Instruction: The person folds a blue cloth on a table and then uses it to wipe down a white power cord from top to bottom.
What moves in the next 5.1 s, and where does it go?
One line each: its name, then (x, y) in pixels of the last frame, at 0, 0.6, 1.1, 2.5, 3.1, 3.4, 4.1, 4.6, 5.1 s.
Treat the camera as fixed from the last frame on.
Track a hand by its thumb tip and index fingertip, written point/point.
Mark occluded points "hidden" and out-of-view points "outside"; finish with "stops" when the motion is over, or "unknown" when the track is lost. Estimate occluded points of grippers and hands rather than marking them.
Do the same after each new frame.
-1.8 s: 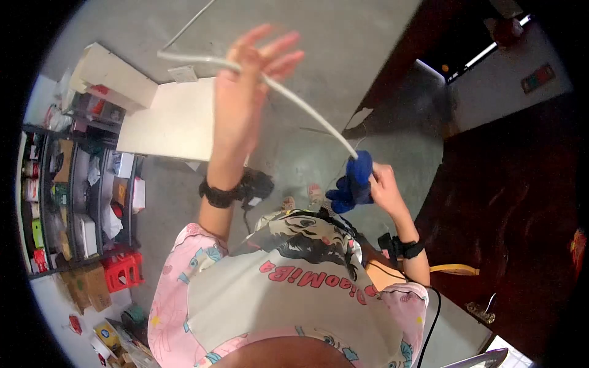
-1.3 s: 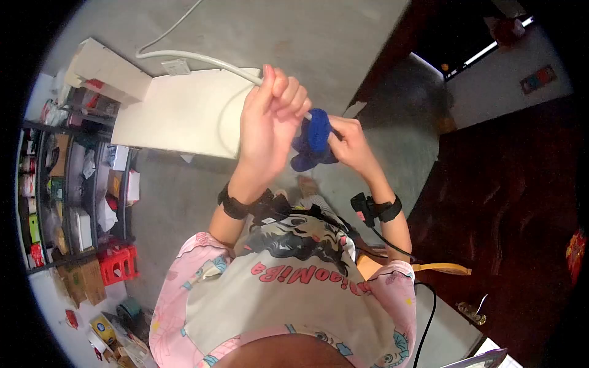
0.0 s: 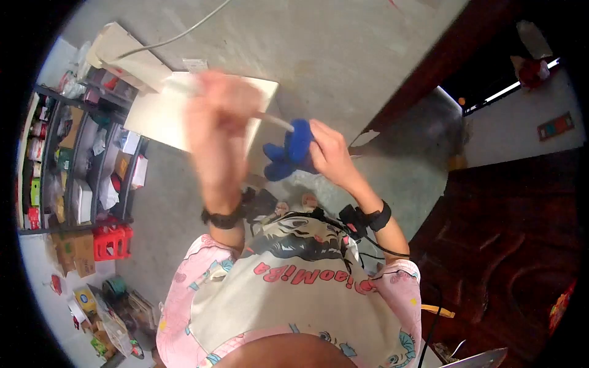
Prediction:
blue cloth: (291, 152) (308, 150) (313, 139) (363, 159) (407, 150) (403, 138) (380, 149) (427, 163) (458, 196)
white power cord: (221, 99) (229, 89) (251, 93) (295, 122) (379, 115) (375, 110) (328, 151) (402, 205) (445, 227)
left hand: (209, 69)/(220, 104) (225, 63)/(225, 92) (208, 53)/(219, 85) (242, 63)/(255, 111) (410, 75)/(420, 124) (412, 79)/(416, 119) (367, 101)/(389, 139) (452, 164)/(436, 155) (459, 211)/(458, 200)
right hand: (306, 143)/(307, 129) (314, 136)/(319, 125) (321, 129)/(324, 123) (371, 151)/(373, 146) (413, 145)/(413, 133) (409, 136)/(414, 125) (386, 142)/(388, 135) (425, 157)/(420, 154) (457, 192)/(455, 190)

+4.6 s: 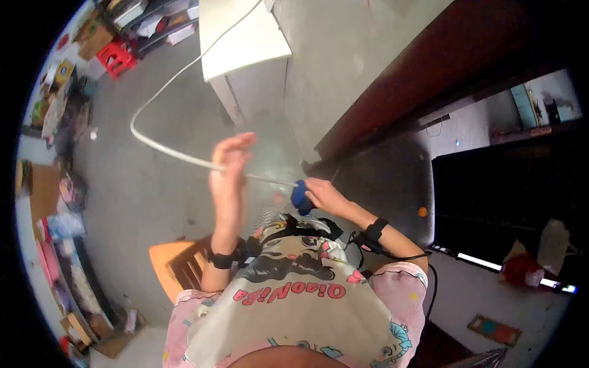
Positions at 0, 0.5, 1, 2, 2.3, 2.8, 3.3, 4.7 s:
blue cloth: (301, 198) (292, 255) (343, 240) (364, 255) (373, 238) (365, 254) (377, 246) (373, 236)
white power cord: (198, 162) (230, 248) (275, 276) (329, 282) (314, 280) (329, 258) (311, 296) (331, 289)
left hand: (238, 152)/(244, 136) (257, 253)/(271, 246) (272, 311)/(281, 295) (329, 305)/(340, 291) (311, 311)/(322, 299) (345, 261)/(353, 249) (304, 325)/(316, 311) (334, 328)/(344, 310)
right hand: (306, 191)/(305, 184) (293, 249)/(292, 244) (343, 230)/(338, 230) (360, 250)/(356, 250) (370, 230)/(366, 228) (363, 249)/(359, 246) (372, 244)/(368, 245) (373, 228)/(370, 231)

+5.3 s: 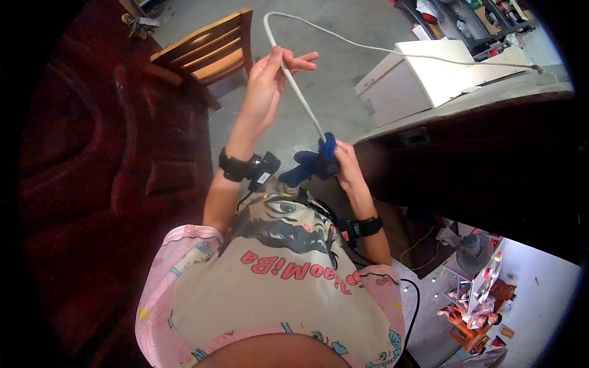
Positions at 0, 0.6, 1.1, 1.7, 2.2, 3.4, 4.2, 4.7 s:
blue cloth: (315, 162) (315, 155) (317, 163) (314, 162) (312, 172) (314, 164) (303, 152) (304, 155)
white power cord: (289, 77) (277, 78) (277, 81) (270, 85) (276, 93) (264, 86) (275, 80) (266, 81)
left hand: (277, 44)/(293, 59) (255, 45)/(271, 50) (256, 51)/(268, 54) (255, 64)/(265, 65) (264, 63)/(275, 67) (246, 65)/(255, 65) (304, 98)/(317, 108) (287, 94)/(306, 109)
right hand: (331, 144)/(321, 146) (334, 145)/(319, 139) (333, 149)/(321, 146) (328, 146)/(318, 145) (340, 153)/(327, 146) (336, 144)/(320, 146) (309, 132)/(308, 139) (317, 140)/(315, 146)

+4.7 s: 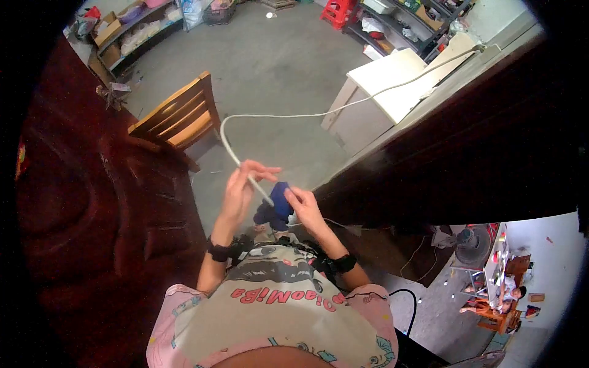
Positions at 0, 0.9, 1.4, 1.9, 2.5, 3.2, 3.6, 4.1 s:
blue cloth: (276, 206) (330, 142) (315, 101) (324, 98) (308, 75) (332, 90) (302, 85) (320, 85)
white power cord: (228, 149) (180, 134) (211, 120) (253, 107) (316, 91) (310, 94) (333, 74) (341, 69)
left hand: (245, 160)/(265, 169) (105, 245)/(126, 260) (90, 224)/(106, 228) (123, 173)/(129, 182) (286, 107)/(291, 111) (292, 99)/(300, 102) (301, 93)/(311, 93) (309, 81)/(319, 85)
right hand: (284, 190)/(285, 196) (351, 134)/(343, 132) (343, 103)/(336, 95) (335, 93)/(330, 89) (340, 63)/(327, 60) (336, 85)/(336, 73) (326, 91)/(319, 74) (328, 83)/(320, 68)

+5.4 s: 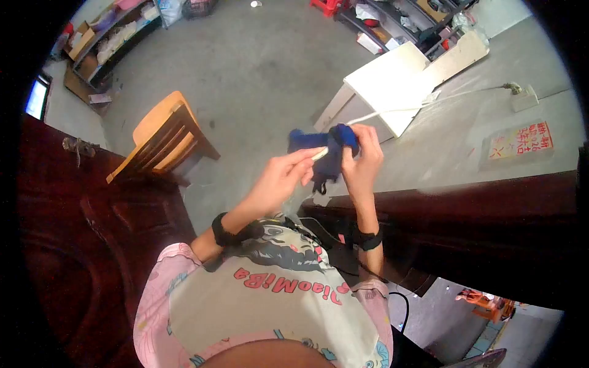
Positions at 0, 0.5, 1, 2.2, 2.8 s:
blue cloth: (324, 152) (324, 158) (329, 157) (311, 166) (329, 147)
white power cord: (355, 121) (348, 122) (359, 127) (337, 135) (322, 132)
left hand: (306, 158)/(316, 152) (303, 157)/(314, 148) (308, 167)/(320, 155) (298, 162)/(309, 150) (310, 131)/(322, 131)
right hand: (342, 146)/(339, 129) (334, 146)/(332, 127) (340, 153)/(340, 133) (333, 162)/(322, 144) (345, 138)/(341, 121)

